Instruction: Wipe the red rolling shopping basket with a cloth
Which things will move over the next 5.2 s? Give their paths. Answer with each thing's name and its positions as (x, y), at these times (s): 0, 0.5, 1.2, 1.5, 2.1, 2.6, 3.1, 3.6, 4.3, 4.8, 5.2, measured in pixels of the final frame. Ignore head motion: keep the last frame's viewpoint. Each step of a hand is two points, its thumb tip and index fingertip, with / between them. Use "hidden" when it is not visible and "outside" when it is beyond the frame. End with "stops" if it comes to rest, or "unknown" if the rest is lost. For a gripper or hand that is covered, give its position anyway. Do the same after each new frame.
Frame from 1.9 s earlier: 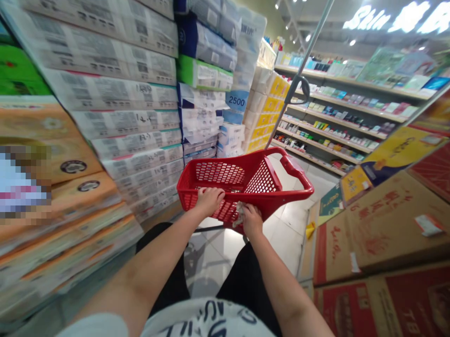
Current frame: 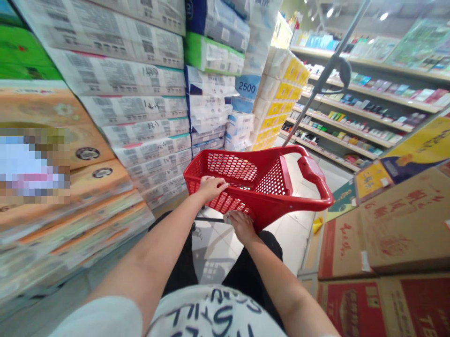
whitish cleaning cloth: (229, 217) (231, 210) (233, 196) (232, 197) (244, 200) (257, 202) (246, 201) (258, 206) (256, 197) (284, 205) (274, 201)
left hand: (227, 184)/(224, 188) (226, 184)/(224, 187) (226, 185)/(223, 189) (225, 185)/(222, 189) (224, 186)/(221, 190) (225, 185)/(222, 189) (230, 182)/(233, 179) (240, 186)/(243, 185) (237, 188)/(241, 185) (280, 206)/(281, 195) (272, 198)/(269, 199)
right hand: (232, 221)/(227, 217) (231, 214)/(228, 210) (237, 198)/(232, 193) (238, 201)/(232, 196) (253, 198)/(245, 193) (270, 194)/(262, 187) (257, 196)/(251, 192) (266, 204)/(257, 195) (262, 202)/(256, 193) (304, 180)/(296, 165) (306, 175)/(299, 172)

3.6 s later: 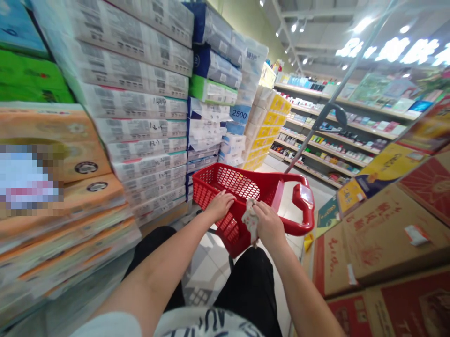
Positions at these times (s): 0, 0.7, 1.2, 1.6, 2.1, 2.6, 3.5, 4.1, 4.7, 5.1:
red rolling shopping basket: (245, 198) (242, 200) (238, 199) (239, 197) (245, 198) (251, 202) (256, 200) (260, 204) stops
whitish cleaning cloth: (250, 219) (248, 210) (272, 217) (264, 214) (234, 199) (231, 203) (235, 200) (236, 202) (244, 196) (249, 205)
left hand: (233, 200)/(236, 200) (230, 203)/(234, 200) (269, 218)/(270, 208) (262, 211)/(260, 212) (230, 199)/(235, 196) (228, 196)/(236, 204) (242, 203)/(239, 207) (243, 211)/(246, 203) (248, 199)/(240, 201) (249, 201)/(242, 203)
right hand: (257, 217)/(248, 209) (253, 215)/(247, 206) (289, 194)/(282, 181) (292, 191)/(286, 187) (261, 198)/(263, 201) (271, 195)/(272, 206) (267, 189)/(269, 200) (267, 192)/(270, 202) stops

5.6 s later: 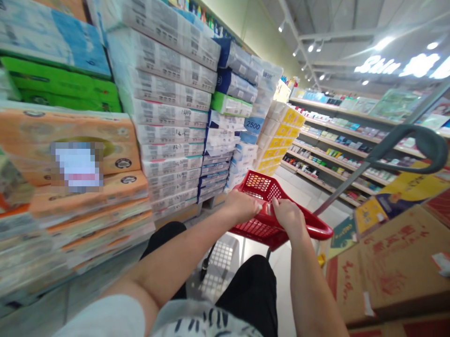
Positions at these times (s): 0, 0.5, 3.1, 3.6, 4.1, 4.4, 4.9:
red rolling shopping basket: (267, 207) (265, 209) (230, 191) (238, 198) (246, 199) (253, 200) (256, 198)
whitish cleaning cloth: (257, 202) (256, 209) (212, 198) (215, 181) (220, 188) (223, 191) (225, 185)
left hand: (257, 206)/(248, 209) (253, 205)/(247, 210) (213, 190)/(220, 187) (217, 187)/(219, 190) (225, 186)/(226, 190) (222, 187)/(227, 188) (230, 191)/(234, 190)
right hand: (274, 198)/(274, 209) (274, 200)/(276, 212) (231, 196)/(234, 211) (229, 187)/(230, 197) (237, 193)/(234, 201) (238, 191)/(237, 198) (257, 191)/(253, 195)

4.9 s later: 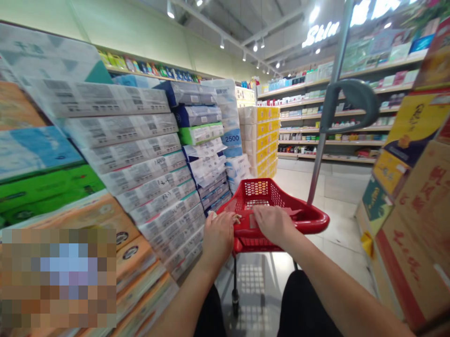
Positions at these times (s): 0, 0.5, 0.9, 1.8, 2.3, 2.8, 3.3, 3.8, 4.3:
red rolling shopping basket: (261, 215) (262, 210) (262, 207) (259, 208) (266, 208) (268, 218) (271, 217) stops
whitish cleaning cloth: (224, 217) (222, 216) (220, 204) (220, 202) (220, 201) (216, 209) (221, 209) stops
left hand: (230, 221)/(236, 217) (245, 226)/(248, 215) (242, 209)/(241, 212) (242, 212)/(243, 206) (241, 211)/(244, 205) (239, 219)/(242, 209) (245, 213)/(243, 215) (247, 216)/(246, 216) (249, 220)/(249, 213)
right hand: (257, 209)/(257, 212) (268, 221)/(262, 214) (266, 214)/(261, 206) (266, 211)/(262, 203) (266, 210)/(262, 202) (267, 218)/(262, 209) (272, 219)/(266, 210) stops

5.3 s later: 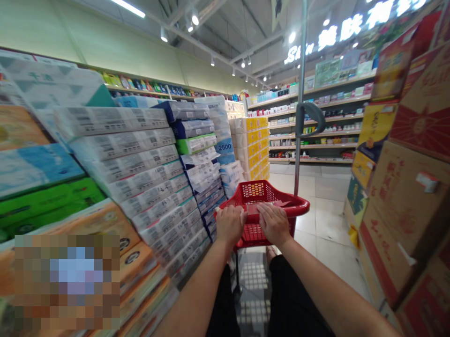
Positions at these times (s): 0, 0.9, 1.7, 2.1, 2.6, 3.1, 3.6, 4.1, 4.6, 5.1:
right hand: (261, 214)/(256, 207) (263, 215)/(259, 208) (263, 214)/(259, 207) (263, 214)/(259, 207) (264, 216)/(259, 208) (258, 226)/(255, 214) stops

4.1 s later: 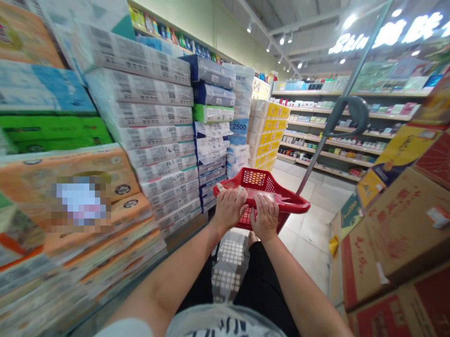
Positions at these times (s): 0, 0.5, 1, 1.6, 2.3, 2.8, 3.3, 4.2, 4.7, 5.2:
whitish cleaning cloth: (221, 189) (222, 189) (221, 188) (227, 190) (225, 188) (235, 191) (241, 193) (251, 195) (245, 189) (246, 190)

